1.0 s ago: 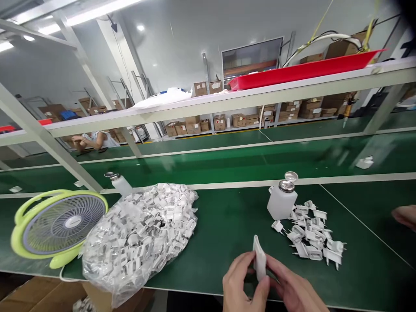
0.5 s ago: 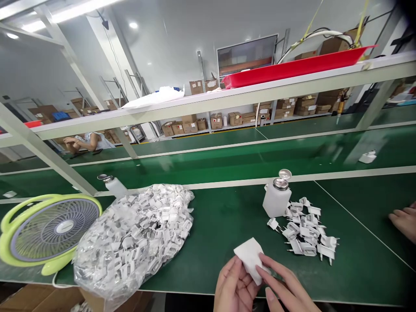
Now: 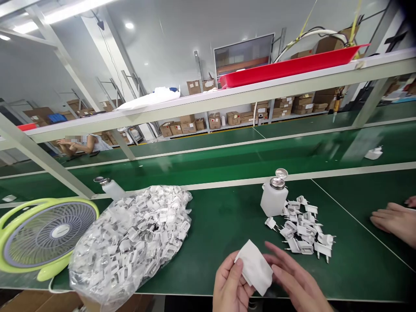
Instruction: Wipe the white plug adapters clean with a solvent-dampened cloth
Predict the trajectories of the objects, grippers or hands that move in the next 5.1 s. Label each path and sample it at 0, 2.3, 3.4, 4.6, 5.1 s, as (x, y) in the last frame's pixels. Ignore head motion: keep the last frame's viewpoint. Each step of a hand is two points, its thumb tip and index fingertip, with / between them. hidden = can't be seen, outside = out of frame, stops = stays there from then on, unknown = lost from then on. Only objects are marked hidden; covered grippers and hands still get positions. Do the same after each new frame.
white cleaning cloth: (255, 267) (309, 193) (275, 180) (252, 254) (251, 256)
left hand: (243, 258)/(245, 252) (152, 222)/(160, 220) unknown
right hand: (273, 265)/(262, 249) (315, 186)/(301, 191) (288, 188)/(274, 183) (256, 271)/(251, 261) unknown

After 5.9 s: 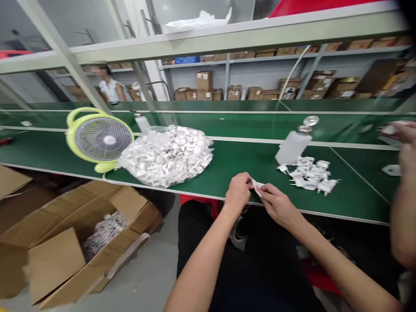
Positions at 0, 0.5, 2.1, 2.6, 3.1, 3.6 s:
white cleaning cloth: (258, 187) (256, 179) hidden (272, 190) (262, 182) (256, 185)
white plug adapter: (250, 184) (251, 183) (261, 186) (261, 182) (251, 179) (248, 178)
left hand: (259, 182)/(256, 179) (248, 184)/(254, 183) (264, 186)/(261, 183) (265, 181)/(258, 180) (246, 181)/(252, 178) (244, 180)/(249, 177)
right hand: (261, 194)/(252, 193) (256, 180)/(253, 187) unknown

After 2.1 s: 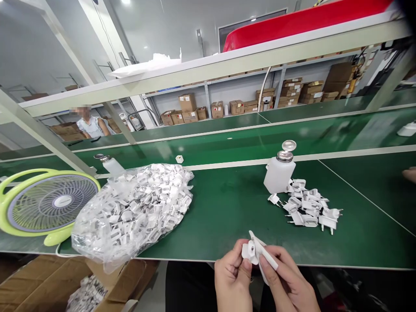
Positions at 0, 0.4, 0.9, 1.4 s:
white cleaning cloth: hidden (265, 251) (253, 232) (247, 237)
white plug adapter: (250, 251) (248, 245) (239, 228) (237, 225)
left hand: (253, 256)/(251, 241) (252, 249)/(246, 238) (234, 232)/(241, 225) (232, 231)/(238, 223)

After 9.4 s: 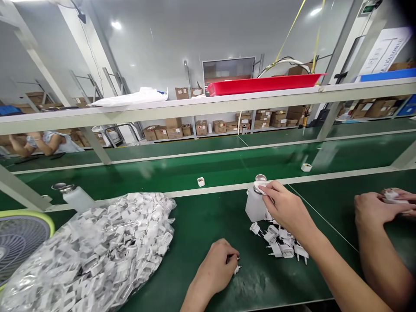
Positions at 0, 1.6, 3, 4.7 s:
white plug adapter: hidden (232, 271) (227, 267) (234, 280)

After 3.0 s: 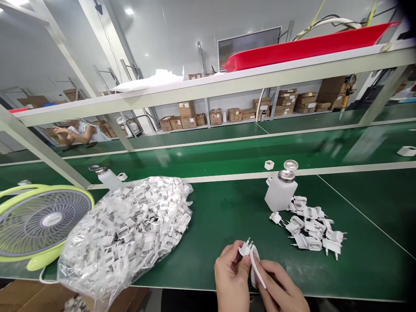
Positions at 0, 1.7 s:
white plug adapter: (245, 249) (254, 261)
left hand: (249, 252)/(253, 249) (254, 269)/(260, 253)

